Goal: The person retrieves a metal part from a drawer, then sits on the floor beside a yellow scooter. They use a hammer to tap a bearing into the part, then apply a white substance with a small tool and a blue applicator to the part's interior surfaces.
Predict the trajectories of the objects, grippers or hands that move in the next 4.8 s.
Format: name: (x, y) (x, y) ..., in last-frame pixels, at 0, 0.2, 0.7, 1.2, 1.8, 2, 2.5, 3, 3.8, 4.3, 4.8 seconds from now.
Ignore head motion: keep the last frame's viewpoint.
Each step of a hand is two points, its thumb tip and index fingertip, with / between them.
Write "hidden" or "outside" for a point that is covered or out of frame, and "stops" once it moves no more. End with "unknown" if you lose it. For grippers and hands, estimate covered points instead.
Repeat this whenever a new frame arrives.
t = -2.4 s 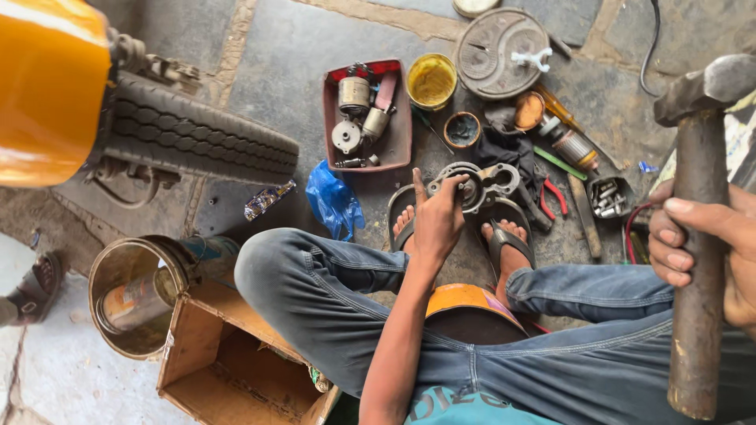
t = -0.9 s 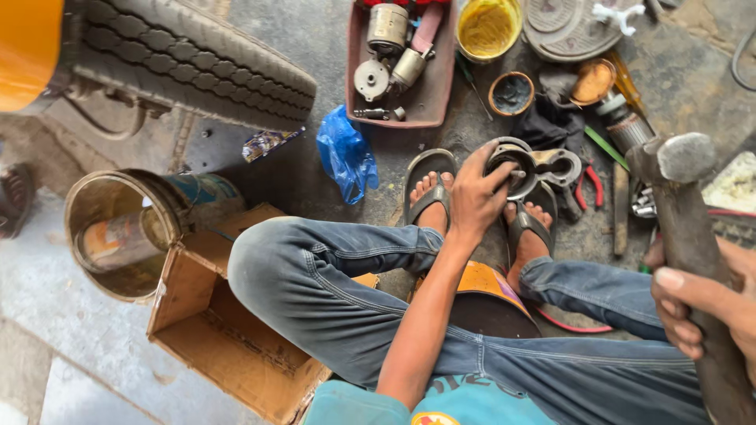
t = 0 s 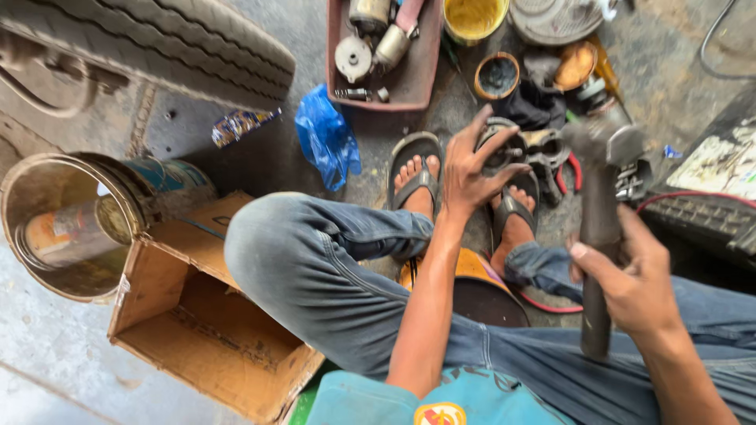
hammer: (600, 213) (570, 214) (606, 223) (594, 194) (574, 184) (566, 188) (558, 191) (557, 192) (556, 200) (559, 203) (563, 216)
left hand: (518, 167)/(512, 135) (514, 163)/(513, 140) (503, 161)/(509, 148) (500, 149)/(503, 134) (503, 139)/(499, 127) (508, 148)/(500, 124) (510, 145)/(500, 125) (511, 143)/(495, 107) (514, 143)/(507, 121) (506, 139)/(506, 125) (499, 133)/(508, 117)
right hand: (574, 251)/(578, 228) (560, 247)/(559, 240) (574, 269)/(583, 256) (570, 227)/(564, 218) (557, 210)/(556, 216) (554, 218)/(545, 212) (546, 212)/(544, 214) (544, 213)/(541, 213) (542, 217)/(535, 210) (547, 217)/(536, 209) (553, 222)/(547, 226)

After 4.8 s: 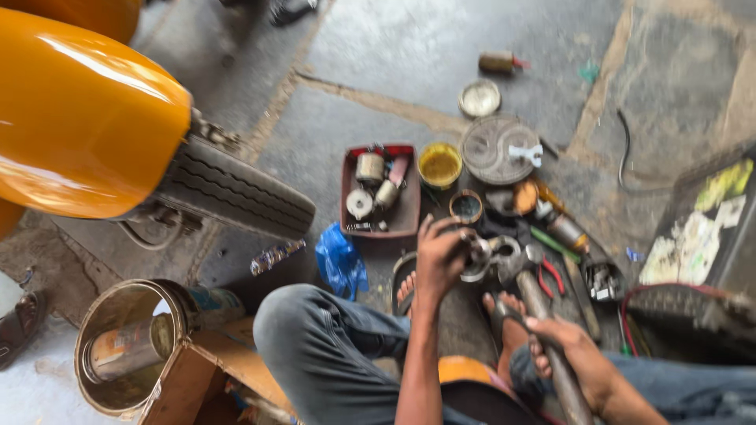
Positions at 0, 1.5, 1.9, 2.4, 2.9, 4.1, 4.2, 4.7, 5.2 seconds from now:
hammer: (542, 316) (550, 347) (548, 348) (552, 323) (557, 321) (549, 330) (548, 331) (533, 324) (533, 321)
left hand: (468, 249)/(471, 237) (472, 263)/(469, 259) (474, 264)/(471, 258) (478, 259)/(477, 249) (479, 260)/(477, 249) (475, 268)/(476, 255) (476, 268)/(477, 254) (484, 267)/(483, 251) (483, 268)/(482, 256)
right hand: (533, 322)/(533, 328) (532, 334)/(530, 336) (532, 334)/(527, 332) (527, 338)/(535, 317) (533, 333)/(538, 326) (524, 338)/(529, 325) (522, 338)/(529, 323) (513, 328)/(513, 315) (518, 327)/(514, 315)

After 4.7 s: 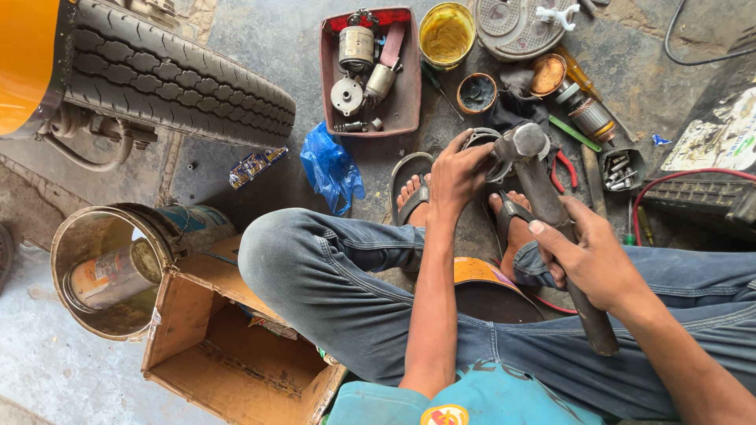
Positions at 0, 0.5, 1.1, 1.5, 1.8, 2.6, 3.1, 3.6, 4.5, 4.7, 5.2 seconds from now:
hammer: (554, 222) (554, 220) (568, 210) (542, 214) (602, 204) (575, 225) (571, 224) (581, 245) (577, 218) (618, 212) (597, 226)
cast metal starter housing: (489, 153) (491, 157) (499, 154) (498, 154) (505, 154) (498, 156) (496, 157) (503, 155) stops
left hand: (495, 161)/(495, 142) (492, 162)/(492, 148) (494, 160)/(494, 148) (489, 161)/(490, 148) (485, 165)/(490, 148) (489, 172)/(492, 156) (493, 173)/(496, 158) (481, 167)/(487, 150) (492, 163)/(494, 149) (487, 152)/(483, 142) (482, 165)/(487, 145)
right hand: (532, 229)/(529, 213) (538, 227)/(530, 214) (562, 225)/(556, 218) (532, 211)/(537, 216) (593, 236)/(575, 219) (567, 249)/(562, 259) (561, 245)/(556, 265) (572, 256)/(566, 277) (568, 227)/(565, 254) (612, 223)/(595, 245) (578, 242)/(580, 257)

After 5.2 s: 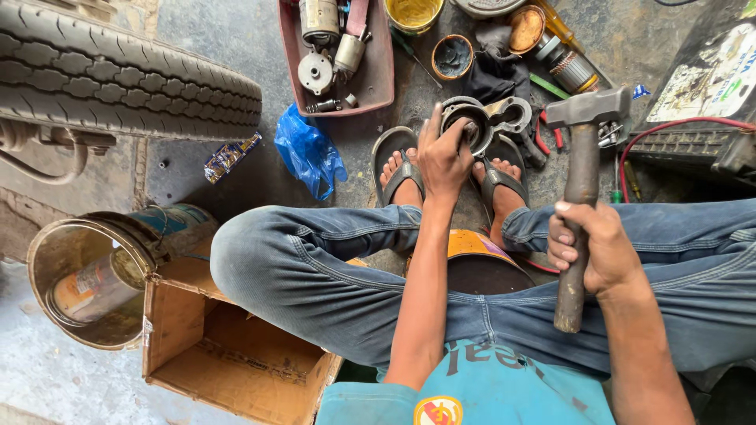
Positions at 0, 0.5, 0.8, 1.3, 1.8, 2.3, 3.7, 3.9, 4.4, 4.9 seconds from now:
hammer: (581, 189) (631, 217) (535, 184) (570, 194) (546, 196) (643, 213) (569, 191) (549, 194) (521, 191) (584, 186)
thin steel punch rod: (468, 130) (472, 128) (475, 126) (442, 120) (469, 129) hidden (468, 133) (472, 130) (462, 126) (451, 123)
left hand: (461, 134)/(465, 113) (467, 135)/(470, 115) (466, 135)/(470, 115) (455, 121)/(455, 117) (465, 135)/(467, 120) (476, 134)/(476, 118) (460, 136)/(464, 128) (465, 136)/(465, 125) (469, 131)/(472, 121) (464, 124)/(462, 118)
right hand: (562, 207)/(565, 221) (626, 250)/(593, 245) (541, 185)/(537, 216) (584, 180)/(551, 217) (553, 198)/(534, 229) (630, 256)/(602, 253) (562, 196)/(549, 225) (546, 209)/(542, 234) (525, 200)/(534, 216) (592, 176)/(565, 208)

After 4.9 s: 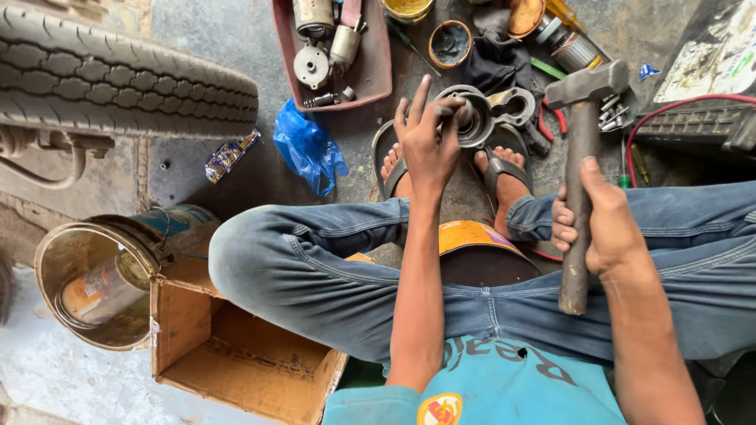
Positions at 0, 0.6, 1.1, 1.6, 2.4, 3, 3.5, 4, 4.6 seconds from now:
hammer: (581, 171) (587, 199) (607, 178) (633, 121) (564, 128) (556, 133) stops
cast metal starter housing: (480, 114) (480, 113) (487, 113) (476, 114) (489, 111) (494, 119) (476, 110) (462, 122) (460, 110)
thin steel punch rod: (446, 112) (460, 115) (470, 118) (421, 109) (430, 123) (447, 117) (421, 120) (404, 134) (410, 132)
left hand: (460, 113)/(458, 106) (464, 125)/(468, 110) (470, 118)/(471, 107) (438, 118)/(425, 113) (470, 131)/(443, 125) (453, 152)/(467, 111) (438, 145)/(448, 117) (419, 152)/(433, 133) (415, 141)/(450, 116)
right hand: (591, 161)/(565, 194) (577, 231)/(571, 241) (621, 188)/(594, 218) (629, 145)/(657, 128) (598, 183)/(577, 166) (582, 142)/(586, 114) (520, 211)/(505, 156) (524, 193)/(489, 169) (518, 238)/(481, 171)

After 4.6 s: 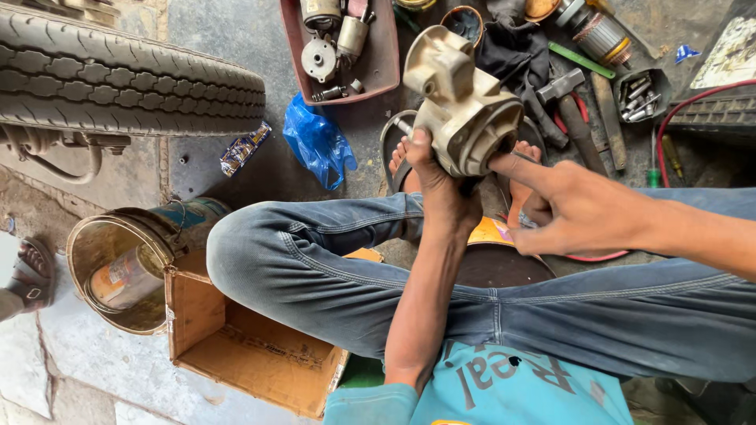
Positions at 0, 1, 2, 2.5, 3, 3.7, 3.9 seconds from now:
cast metal starter housing: (462, 103) (491, 98) (484, 105) stops
thin steel punch rod: (404, 128) hidden hidden hidden (361, 125) stops
white plastic fork lever: hidden hidden outside outside outside (433, 68) (435, 64)
left hand: (414, 135)/(455, 108) (495, 127)/(452, 110) (385, 139)/(387, 140) (383, 145)/(387, 129) (420, 81)/(415, 72) (408, 55)/(403, 41) (416, 62)/(403, 36)
right hand: (523, 238)/(485, 167) (596, 178)/(552, 145) (642, 76)/(642, 68) (569, 32)/(577, 19) outside (434, 66)/(422, 42) (437, 64)/(426, 36)

